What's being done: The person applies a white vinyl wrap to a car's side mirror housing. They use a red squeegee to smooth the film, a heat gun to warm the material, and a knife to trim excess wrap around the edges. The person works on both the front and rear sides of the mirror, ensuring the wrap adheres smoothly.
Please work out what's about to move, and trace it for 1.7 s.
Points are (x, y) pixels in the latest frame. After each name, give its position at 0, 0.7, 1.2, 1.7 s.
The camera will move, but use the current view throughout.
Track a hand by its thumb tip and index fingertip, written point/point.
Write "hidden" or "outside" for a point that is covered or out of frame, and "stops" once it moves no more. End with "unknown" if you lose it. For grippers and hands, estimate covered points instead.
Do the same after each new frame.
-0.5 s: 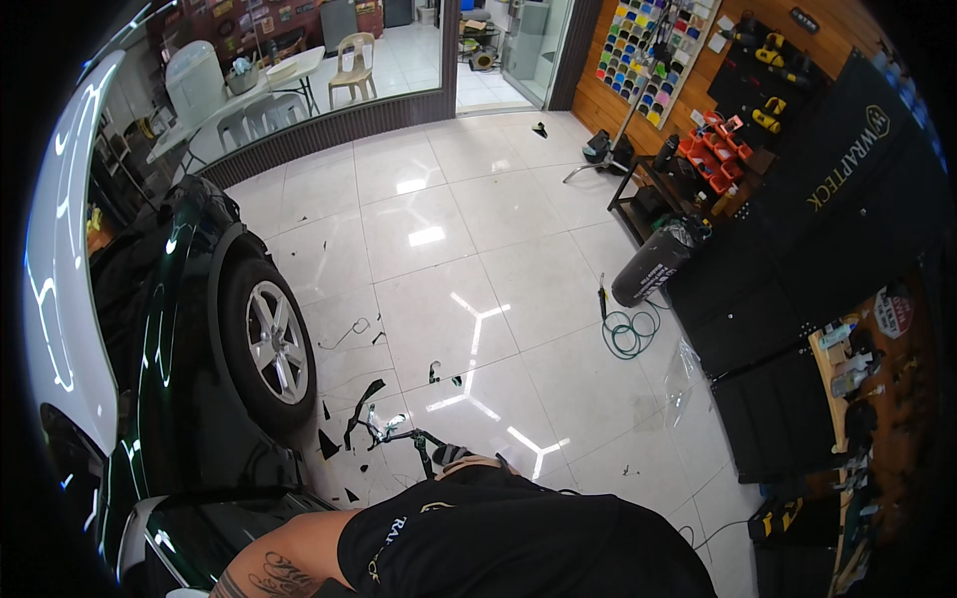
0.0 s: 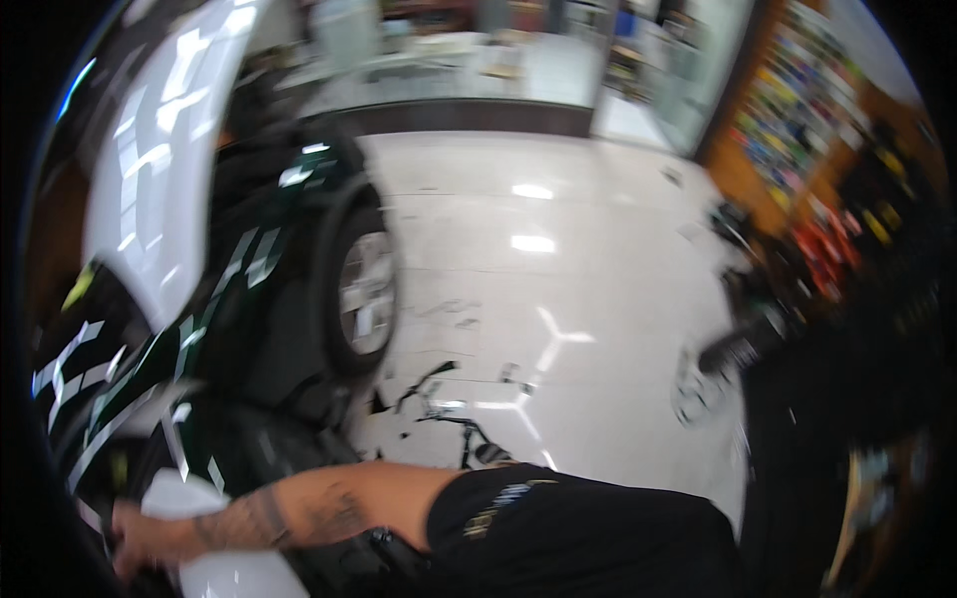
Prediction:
dark vinyl wrap offcut: hidden (128, 553) (138, 524) (112, 494)
slim metal trimming knife: hidden (100, 486) (116, 466) (85, 446)
left hand: (135, 470)/(143, 460) (169, 596)/(160, 581) (164, 593)/(162, 571) (170, 573)/(155, 565)

